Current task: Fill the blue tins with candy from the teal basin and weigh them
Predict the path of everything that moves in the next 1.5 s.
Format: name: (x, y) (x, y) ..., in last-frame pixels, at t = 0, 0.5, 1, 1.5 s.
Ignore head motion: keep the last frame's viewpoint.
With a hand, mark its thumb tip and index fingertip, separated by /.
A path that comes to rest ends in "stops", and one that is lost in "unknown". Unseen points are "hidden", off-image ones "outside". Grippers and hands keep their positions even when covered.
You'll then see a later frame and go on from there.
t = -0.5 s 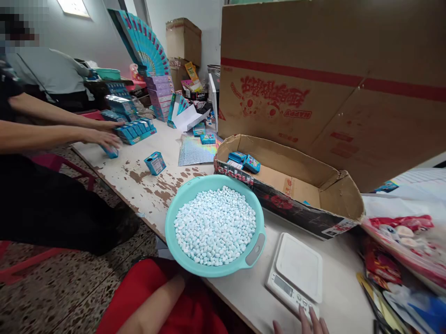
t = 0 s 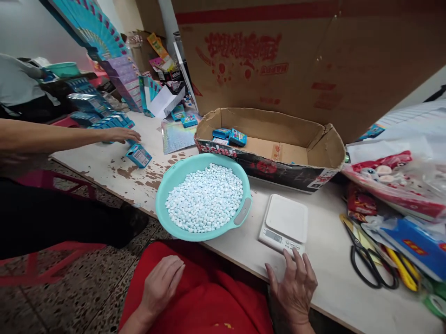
left hand: (178, 263)/(182, 261) (196, 218)/(185, 191) (281, 332)/(288, 275) (198, 321)/(224, 274)
right hand: (267, 260)/(286, 248) (273, 265)/(288, 252) (356, 309)/(279, 251) (218, 309)/(231, 285)

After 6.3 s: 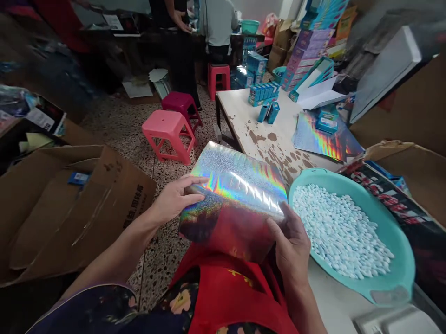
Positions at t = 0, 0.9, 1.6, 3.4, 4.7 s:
holographic sticker sheet: (233, 202) (209, 152) (158, 113) hidden (233, 97)
row of blue tins: (263, 93) (263, 93) (263, 93) (260, 87) (241, 90)
left hand: (205, 196)/(208, 180) (201, 140)/(200, 147) (141, 105)/(150, 112) (258, 83)/(256, 94) (239, 80)/(238, 79)
right hand: (271, 219)/(283, 202) (219, 153)/(218, 159) (192, 102)/(196, 115) (271, 77)/(270, 89) unknown

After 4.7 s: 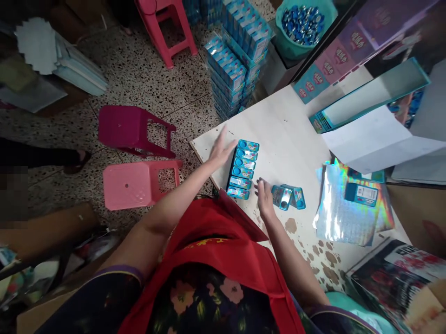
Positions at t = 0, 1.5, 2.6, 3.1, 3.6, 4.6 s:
holographic sticker sheet: (240, 215) (253, 224) (252, 224) (231, 225) (192, 224) (243, 222)
left hand: (234, 144)/(230, 130) (249, 214)/(252, 211) (252, 212)/(252, 208) (227, 210)/(225, 206) (184, 228)/(186, 226) (237, 213)/(241, 209)

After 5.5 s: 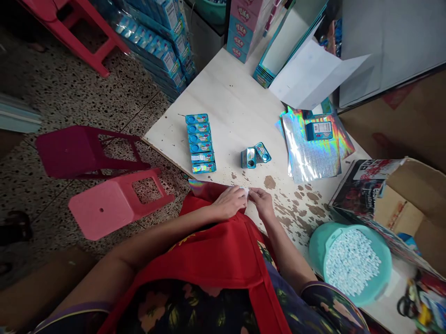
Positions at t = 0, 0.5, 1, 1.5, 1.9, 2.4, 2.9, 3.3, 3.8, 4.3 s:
holographic sticker sheet: (217, 195) (219, 196) (219, 196) (219, 196) (219, 196) (219, 195) (217, 194) (216, 195) (196, 193) (196, 193)
small holographic sticker strip: hidden (216, 184) (194, 161) (197, 148) stops
small holographic sticker strip: hidden hidden hidden hidden hidden hidden hidden hidden (232, 178) (195, 139)
left hand: (244, 203)/(242, 204) (213, 172)/(214, 163) (190, 161)/(193, 161) (186, 149)/(189, 145) (189, 152)/(191, 148) (232, 194)/(231, 193) (236, 186)/(234, 191) (237, 185)/(234, 189) (225, 177)/(227, 184) (183, 140)/(186, 137)
right hand: (249, 190)/(249, 190) (217, 179)/(222, 179) (200, 158)/(204, 160) (201, 146)/(204, 147) (202, 143)/(211, 143) (246, 191)/(245, 182) (241, 199)/(239, 189) (240, 203)/(239, 203) (234, 174)/(239, 176) (199, 136)/(203, 139)

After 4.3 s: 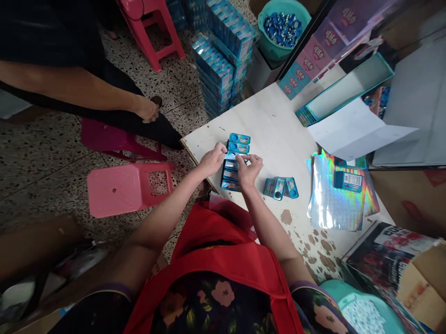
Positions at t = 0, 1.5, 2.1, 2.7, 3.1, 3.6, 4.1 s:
small holographic sticker strip: hidden hidden (264, 204) (235, 147) (235, 148) (239, 147) (239, 147)
left hand: (223, 155)/(226, 152) (251, 208)/(248, 212) (262, 204)/(257, 208) (224, 145)/(228, 140) (224, 147)/(225, 143) (246, 211)/(245, 214) (245, 206)/(243, 210)
right hand: (238, 155)/(240, 158) (251, 230)/(251, 227) (270, 201)/(270, 202) (241, 145)/(242, 148) (240, 144)/(249, 146) (260, 211)/(262, 202) (252, 222)/(249, 210)

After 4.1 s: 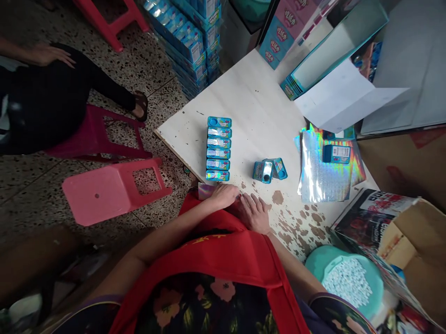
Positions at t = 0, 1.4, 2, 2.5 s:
right hand: (243, 209)/(239, 197) (242, 200)/(240, 197) stops

